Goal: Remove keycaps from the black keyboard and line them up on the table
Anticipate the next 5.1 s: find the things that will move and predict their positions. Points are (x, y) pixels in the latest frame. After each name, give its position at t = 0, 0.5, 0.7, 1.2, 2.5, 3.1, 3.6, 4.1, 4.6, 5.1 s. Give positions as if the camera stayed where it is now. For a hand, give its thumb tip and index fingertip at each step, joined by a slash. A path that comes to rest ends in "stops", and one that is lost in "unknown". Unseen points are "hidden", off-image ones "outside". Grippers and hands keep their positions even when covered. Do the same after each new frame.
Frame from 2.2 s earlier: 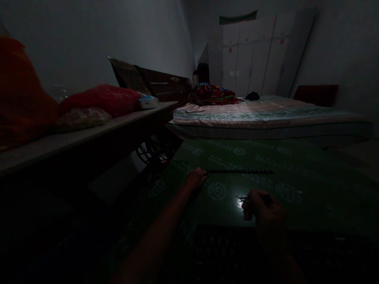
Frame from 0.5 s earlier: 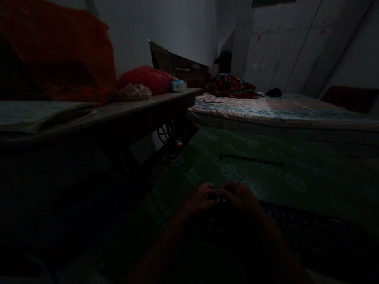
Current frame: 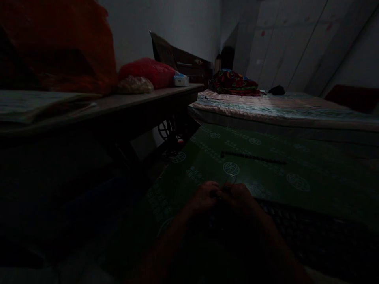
wire keycap puller: (229, 185) (228, 185) (229, 184) (231, 183) (233, 181) (233, 181) (234, 180) (229, 184) (236, 180) (237, 182)
left hand: (220, 200)/(223, 200) (221, 199)/(226, 199) (220, 200)/(226, 197) (219, 198)/(225, 197) (217, 199)/(225, 192) (220, 196)/(226, 192) (222, 196)/(226, 192) (221, 197)/(223, 193) (220, 194)/(218, 191) (219, 198)/(220, 193)
right hand: (219, 193)/(217, 194) (217, 191)/(214, 193) (218, 189)/(216, 194) (219, 188)/(219, 196) (220, 184)/(222, 193) (223, 182)/(225, 191) (224, 180)/(225, 190) (219, 187)/(215, 191) (225, 179)/(224, 189) (227, 181)/(225, 188)

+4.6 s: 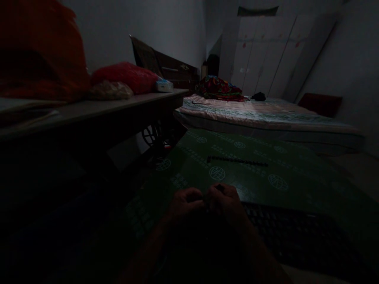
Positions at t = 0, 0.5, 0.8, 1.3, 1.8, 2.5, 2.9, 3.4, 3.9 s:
black keycap: (205, 200) (204, 204) (199, 202) (191, 200) (187, 195) (213, 164) (211, 163) stops
left hand: (205, 203)/(204, 200) (204, 208)/(205, 202) (199, 202)/(202, 203) (192, 194)/(191, 193) (189, 192)/(189, 188) (192, 188)/(193, 189) (194, 189)/(194, 189) stops
right hand: (209, 188)/(208, 198) (211, 189)/(210, 197) (209, 192)/(209, 200) (203, 187)/(203, 199) (190, 197)/(188, 195) (216, 167)/(215, 166) (214, 165)/(214, 164) stops

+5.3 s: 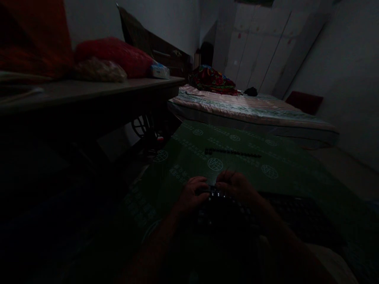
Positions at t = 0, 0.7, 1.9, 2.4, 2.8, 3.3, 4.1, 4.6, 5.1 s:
wire keycap puller: hidden (217, 176) (219, 178) (222, 176) (224, 175) (227, 175) hidden hidden hidden
black keycap: hidden hidden hidden hidden hidden hidden hidden (213, 187) (207, 181)
left hand: (209, 195)/(211, 190) (211, 198)/(216, 191) (212, 193)/(214, 188) (211, 194)/(215, 191) (210, 194)/(215, 192) (211, 191)/(216, 189) (212, 187)/(213, 185) (211, 187)/(210, 184) (205, 184)/(202, 180)
right hand: (218, 186)/(218, 187) (212, 187)/(212, 192) (209, 181)/(210, 187) (212, 178)/(212, 186) (215, 175)/(214, 184) (218, 172)/(216, 183) (223, 168)/(217, 180) (224, 168)/(218, 180) (218, 173)/(210, 179)

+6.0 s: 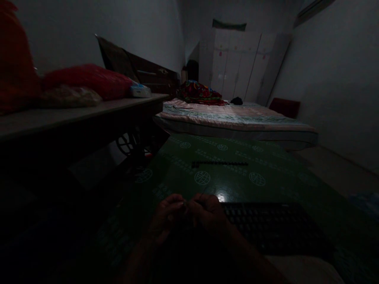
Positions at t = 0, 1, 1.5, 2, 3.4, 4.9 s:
black keycap: (185, 204) (181, 206) (178, 207) (203, 170) (200, 168) (202, 167)
left hand: (185, 207)/(182, 201) (176, 208)/(174, 207) (177, 211)/(176, 207) (175, 203)/(175, 203) (177, 202)/(177, 203) (180, 202)/(179, 203)
right hand: (188, 204)/(188, 214) (180, 213)/(174, 214) (180, 214)/(177, 212) (205, 172)/(203, 171) (202, 170)/(201, 169) (216, 161)/(213, 169)

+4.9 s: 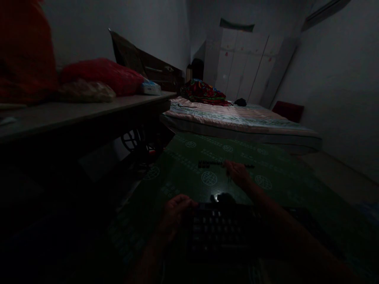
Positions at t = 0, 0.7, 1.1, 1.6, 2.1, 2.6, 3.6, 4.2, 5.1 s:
wire keycap puller: (229, 172) (224, 194) (220, 196) (216, 197) (220, 196) (221, 195) (222, 191) (224, 192) (231, 190)
left hand: (192, 200)/(190, 201) (200, 206)/(198, 204) (201, 207)/(200, 206) (202, 209)/(202, 207) (208, 213)/(211, 209) (210, 211)/(214, 208) (213, 210)/(218, 206) stops
right hand: (226, 161)/(222, 169) (219, 204)/(218, 206) (214, 208)/(213, 211) (213, 207)/(213, 210) (212, 206)/(214, 207) (212, 200)/(213, 207) (213, 198)/(215, 206) (214, 196)/(214, 204) (222, 188)/(218, 201)

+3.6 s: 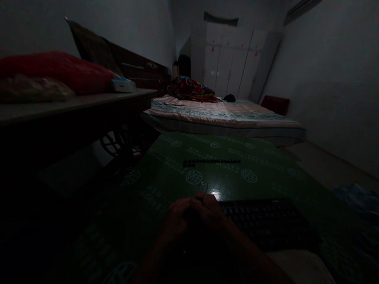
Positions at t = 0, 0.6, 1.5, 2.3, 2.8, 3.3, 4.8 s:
wire keycap puller: (201, 192) (204, 193) (210, 191) (214, 190) hidden hidden hidden
black keycap: hidden hidden hidden (186, 210) (181, 208) (176, 206) (196, 167)
left hand: (193, 214)/(199, 208) (195, 214)/(199, 209) (192, 212)/(198, 207) (185, 214)/(183, 212) (178, 213)/(177, 210) (174, 208)/(170, 204) (167, 200)/(167, 201)
right hand: (192, 201)/(195, 209) (193, 199)/(194, 207) (199, 190)/(197, 203) (198, 190)/(191, 205) (186, 207)/(182, 217) (173, 209)/(179, 221) (199, 169)/(197, 168)

